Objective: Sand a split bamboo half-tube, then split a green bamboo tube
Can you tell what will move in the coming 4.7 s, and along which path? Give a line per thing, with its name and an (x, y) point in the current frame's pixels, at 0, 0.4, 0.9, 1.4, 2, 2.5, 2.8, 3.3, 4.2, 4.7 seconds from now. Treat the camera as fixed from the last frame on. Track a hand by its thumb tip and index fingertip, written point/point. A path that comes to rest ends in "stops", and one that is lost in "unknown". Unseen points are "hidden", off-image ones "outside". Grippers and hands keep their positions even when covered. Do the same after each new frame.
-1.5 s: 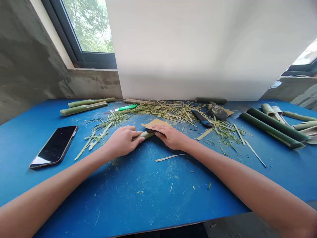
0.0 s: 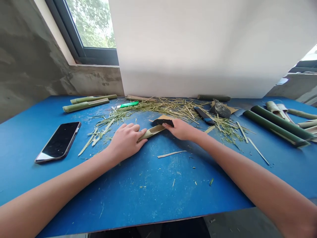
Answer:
split bamboo half-tube: (152, 132) (151, 133) (153, 134) (147, 134) (147, 133) (145, 128) (148, 130) (149, 130) (150, 134) (151, 134)
tan and black sandpaper sheet: (163, 122) (161, 121) (163, 122) (157, 125) (157, 124) (156, 121) (161, 121) (159, 123) (156, 124) (155, 123)
left hand: (146, 139)/(145, 133) (147, 140)/(146, 133) (147, 141)/(142, 137) (148, 136)/(142, 137) (149, 134)/(142, 136) (145, 129)/(137, 132) (148, 132)/(141, 134) (149, 133)/(142, 137) (152, 137)/(143, 141) (150, 136)/(144, 137)
right hand: (160, 125)/(154, 123) (158, 125)/(151, 122) (159, 127)/(157, 128) (156, 130)/(148, 127) (153, 130)/(147, 124) (156, 125)/(149, 119) (155, 128)/(149, 122) (153, 129)/(146, 123) (152, 132)/(145, 128) (153, 130)/(147, 125)

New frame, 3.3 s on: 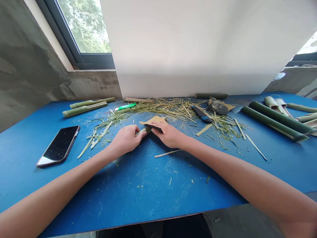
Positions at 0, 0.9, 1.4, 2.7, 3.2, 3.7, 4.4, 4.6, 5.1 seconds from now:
left hand: (146, 133)/(139, 137) (148, 137)/(141, 141) (147, 136)/(141, 137) (148, 136)/(142, 139) (147, 136)/(141, 138) (149, 138)/(142, 141) (149, 137)/(141, 139) (150, 138)/(141, 143) (146, 137)/(138, 138)
right hand: (150, 129)/(142, 123) (148, 132)/(142, 129) (149, 130)/(143, 125) (150, 130)/(144, 125) (150, 130)/(145, 125) (149, 131)/(145, 127) (150, 131)/(145, 128) (149, 132)/(144, 128) (148, 136)/(141, 129)

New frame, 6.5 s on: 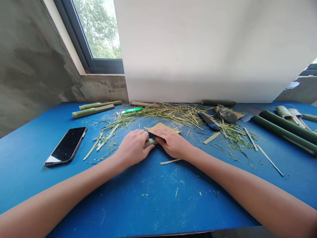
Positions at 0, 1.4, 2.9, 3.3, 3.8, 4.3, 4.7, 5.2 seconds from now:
left hand: (152, 142)/(145, 142) (153, 139)/(143, 144) (155, 143)/(144, 147) (155, 143)/(145, 145) (155, 145)/(144, 146) (153, 143)/(144, 144) (155, 145)/(143, 149) (154, 143)/(144, 144)

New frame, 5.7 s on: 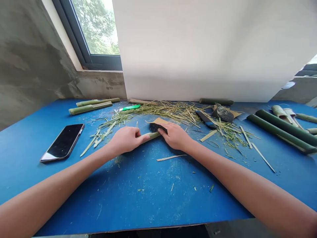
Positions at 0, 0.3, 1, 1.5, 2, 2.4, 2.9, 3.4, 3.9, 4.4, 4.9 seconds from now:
split bamboo half-tube: (153, 136) (149, 137) (149, 139) (151, 138) (153, 136) (150, 139) (152, 136) (148, 139) (150, 139) (148, 140) (150, 139)
tan and black sandpaper sheet: (160, 125) (154, 128) (156, 125) (163, 123) (163, 122) (159, 125) (163, 121) (154, 128) (159, 126) (155, 128) (164, 124)
left hand: (150, 136)/(138, 142) (151, 140)/(139, 142) (148, 145)/(139, 145) stops
right hand: (158, 130)/(153, 125) (156, 131)/(150, 129) (156, 134)/(150, 129) (159, 129)/(153, 126) (161, 129)/(154, 125) (159, 130)/(152, 127) (161, 129)/(154, 128) (157, 136)/(150, 133) (158, 132)/(150, 128) (152, 139)/(144, 133) (160, 131)/(153, 127)

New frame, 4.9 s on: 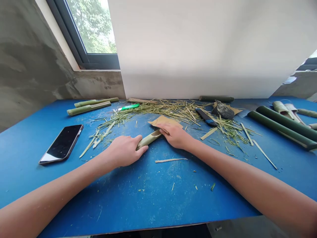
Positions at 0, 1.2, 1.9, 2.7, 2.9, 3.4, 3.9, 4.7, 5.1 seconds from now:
tan and black sandpaper sheet: (163, 123) (153, 125) (155, 125) (155, 126) (155, 126) (157, 126) (158, 128) (156, 127) (155, 126)
left hand: (147, 146)/(139, 146) (148, 145)/(138, 147) (150, 144)/(138, 148) (150, 142)/(139, 146) (149, 144)/(138, 144) (146, 142)/(143, 138) (149, 141)/(140, 143) stops
right hand: (160, 130)/(152, 126) (149, 134)/(142, 129) (152, 135)/(146, 132) (153, 135)/(147, 131) (153, 135)/(147, 131) (153, 136)/(147, 131) (156, 132)/(150, 130) (153, 132)/(149, 129) (153, 134)/(147, 129)

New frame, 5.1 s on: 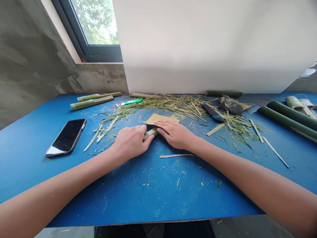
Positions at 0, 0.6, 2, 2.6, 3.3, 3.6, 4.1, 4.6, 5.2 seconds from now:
split bamboo half-tube: (153, 132) (155, 130) (155, 133) (158, 138) (157, 134) (157, 134) (156, 134) (157, 132) (150, 130)
tan and black sandpaper sheet: (160, 121) (167, 118) (161, 123) (162, 126) (165, 123) (170, 119) (162, 123) (171, 116) (158, 121)
left hand: (153, 136)/(143, 137) (153, 134)/(142, 137) (154, 135)/(143, 138) (156, 142)/(147, 140) (154, 140)/(144, 140) (153, 139)/(142, 139) (152, 138)/(142, 138) (151, 138)/(141, 138) (149, 134)/(140, 136)
right hand: (158, 130)/(152, 124) (164, 124)/(160, 121) (160, 130)/(154, 127) (162, 130)/(162, 137) (165, 127)/(161, 130) (166, 125)/(164, 128) (163, 130)/(154, 126) (172, 117)/(173, 124) (160, 127)/(151, 124)

